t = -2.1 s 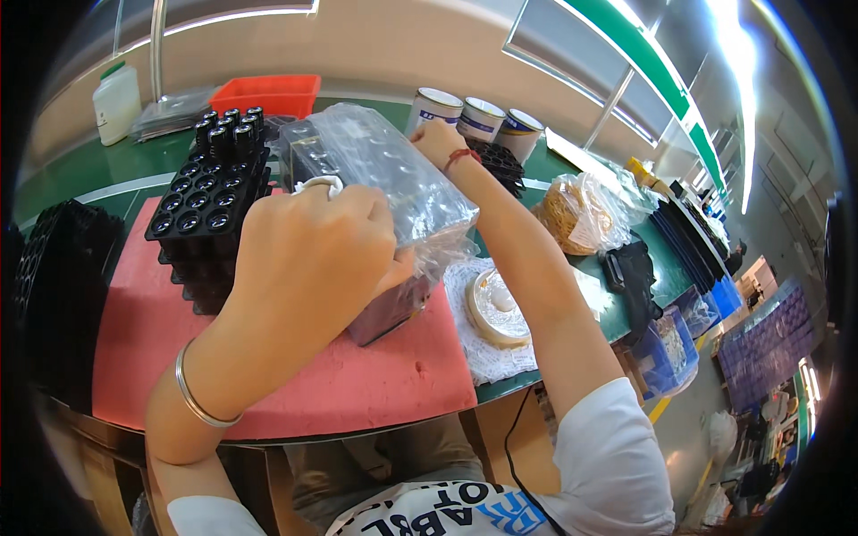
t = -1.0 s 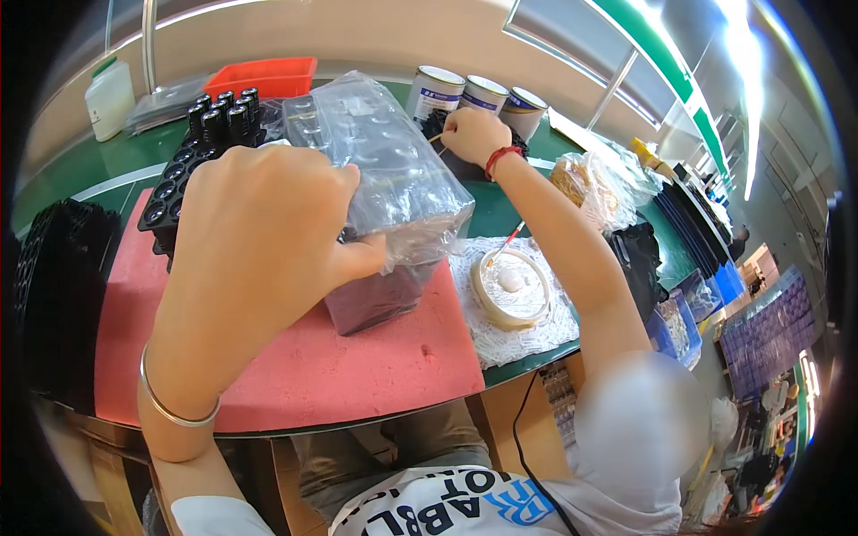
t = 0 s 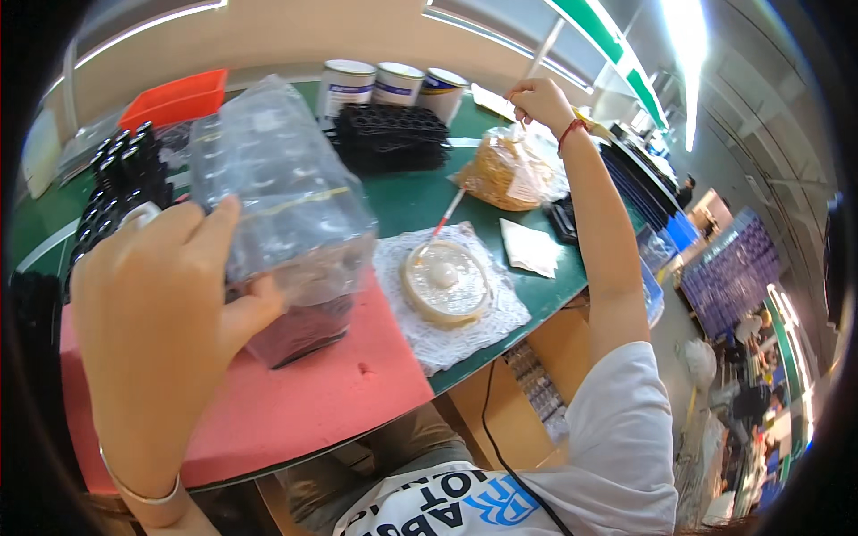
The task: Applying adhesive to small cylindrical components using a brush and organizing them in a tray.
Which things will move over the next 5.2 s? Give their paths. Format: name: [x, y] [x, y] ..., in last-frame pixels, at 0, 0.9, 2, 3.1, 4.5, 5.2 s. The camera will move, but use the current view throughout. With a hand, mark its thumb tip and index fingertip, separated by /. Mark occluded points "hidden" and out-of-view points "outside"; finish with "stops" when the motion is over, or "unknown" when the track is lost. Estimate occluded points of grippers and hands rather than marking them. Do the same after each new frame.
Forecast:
clear plastic bag: [286, 208] [289, 205] [271, 220] [311, 206] [355, 205] [352, 203]
banded stack of black trays: [282, 234] [283, 232] [266, 241] [266, 241] [282, 245] [281, 244]
left hand: [228, 277]/[215, 210] [217, 282]/[210, 209] [191, 267]/[168, 253] [222, 346]/[203, 331] [257, 354]/[250, 338] [261, 368]/[257, 347]
right hand: [510, 95]/[508, 99] [535, 152]/[530, 149] [396, 295]/[374, 239] [367, 294]/[368, 259] [381, 309]/[373, 304] [377, 312]/[365, 304]

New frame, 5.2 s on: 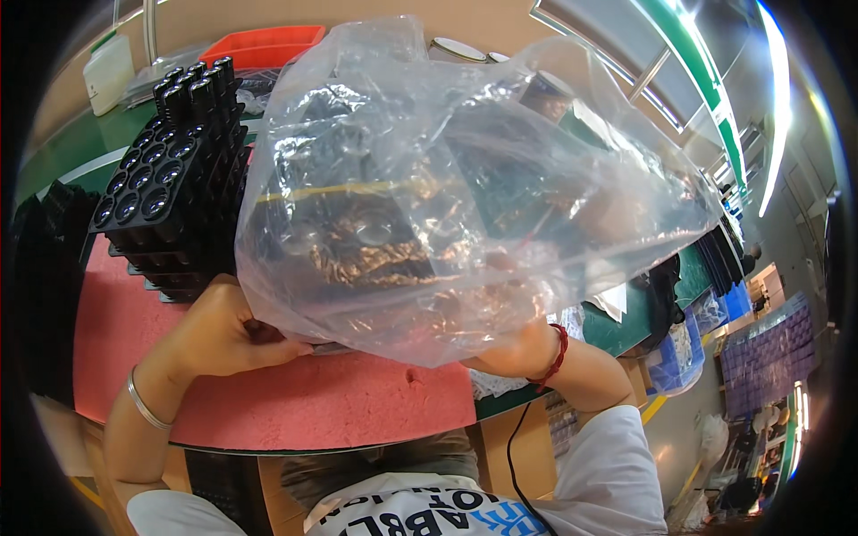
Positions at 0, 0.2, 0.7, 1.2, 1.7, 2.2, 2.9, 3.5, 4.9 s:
left hand: [301, 346]/[303, 323] [311, 353]/[311, 319] [303, 342]/[290, 332] [308, 352]/[284, 340] [301, 352]/[300, 357] [297, 347]/[298, 351] [299, 343]/[297, 352] [297, 350]/[291, 356] [307, 342]/[289, 356]
right hand: [447, 321]/[438, 311] [444, 315]/[436, 305] [454, 321]/[444, 314] [453, 319]/[446, 313] [451, 326]/[440, 320] [446, 331]/[441, 322] [444, 324]/[439, 321] [437, 341]/[434, 338] [430, 336]/[417, 333]

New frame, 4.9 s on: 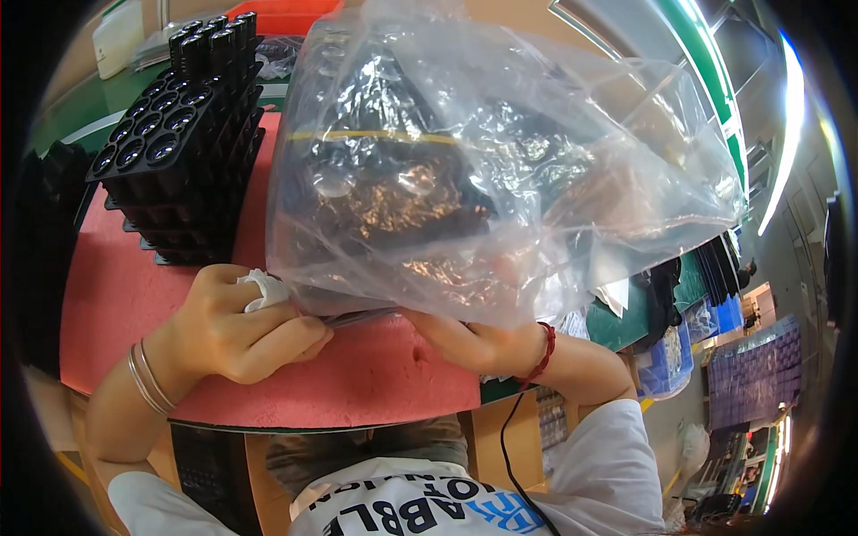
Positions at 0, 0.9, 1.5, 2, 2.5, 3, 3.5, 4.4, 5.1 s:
clear plastic bag: [469, 163] [474, 164] [473, 180] [484, 176] [484, 168] [464, 173] [447, 181] [394, 145] [406, 138]
banded stack of black trays: [382, 174] [380, 178] [371, 184] [376, 180] [373, 177] [374, 187] [370, 189] [369, 179] [374, 161]
left hand: [312, 314]/[293, 327] [301, 314]/[297, 323] [301, 326]/[302, 319] [308, 313]/[296, 316] [297, 300]/[285, 294] [309, 302]/[310, 295] [301, 313]/[303, 300] [269, 171]/[285, 177] [299, 100]/[312, 109]
right hand: [439, 314]/[427, 310] [444, 320]/[446, 320] [449, 314]/[453, 311] [466, 308]/[468, 307] [463, 307]/[466, 310] [462, 281]/[459, 275] [459, 286]/[449, 275] [445, 253]/[448, 248] [394, 120]/[399, 108]

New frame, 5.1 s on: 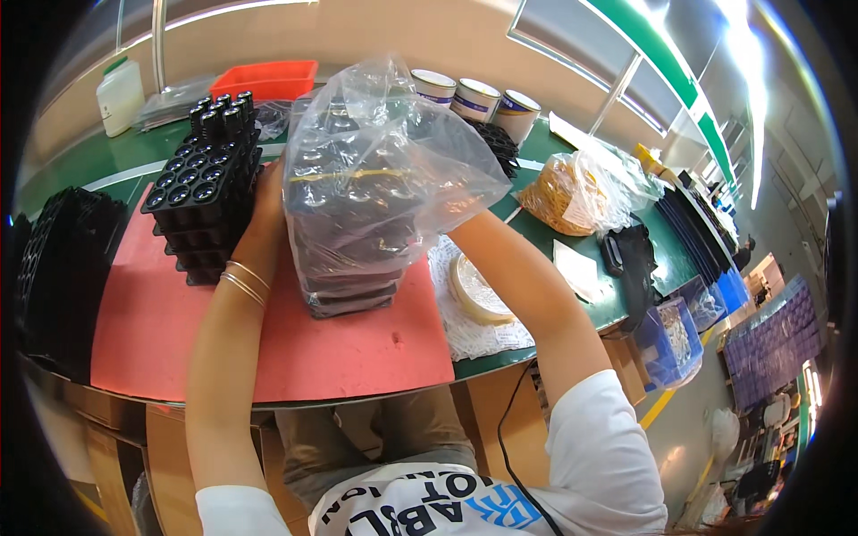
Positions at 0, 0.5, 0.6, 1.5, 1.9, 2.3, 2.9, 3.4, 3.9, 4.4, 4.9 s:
clear plastic bag: [375, 181] [391, 185] [405, 183] [396, 171] [415, 176] [418, 175] [396, 179] [394, 183] [388, 187] [392, 188] [382, 191]
banded stack of black trays: [351, 204] [366, 208] [378, 204] [376, 203] [393, 206] [396, 205] [386, 207] [384, 209] [384, 210] [389, 208] [380, 209]
left hand: [284, 159]/[296, 165] [288, 166]/[298, 174] [282, 167]/[289, 179] [288, 182]/[293, 192] [309, 179]/[320, 185] [317, 179]/[315, 187] [314, 199]/[308, 198] [312, 182]/[314, 189] [306, 202]/[307, 202] [313, 184]/[317, 190] [299, 192]/[302, 193]
right hand: [364, 167]/[367, 157] [378, 172]/[381, 153] [379, 173]/[380, 154] [369, 172]/[370, 155] [400, 190]/[400, 175] [408, 193]/[409, 178] [398, 201]/[402, 189] [395, 188]/[388, 177] [394, 174]/[383, 177] [396, 205]/[384, 194] [386, 194]/[380, 179]

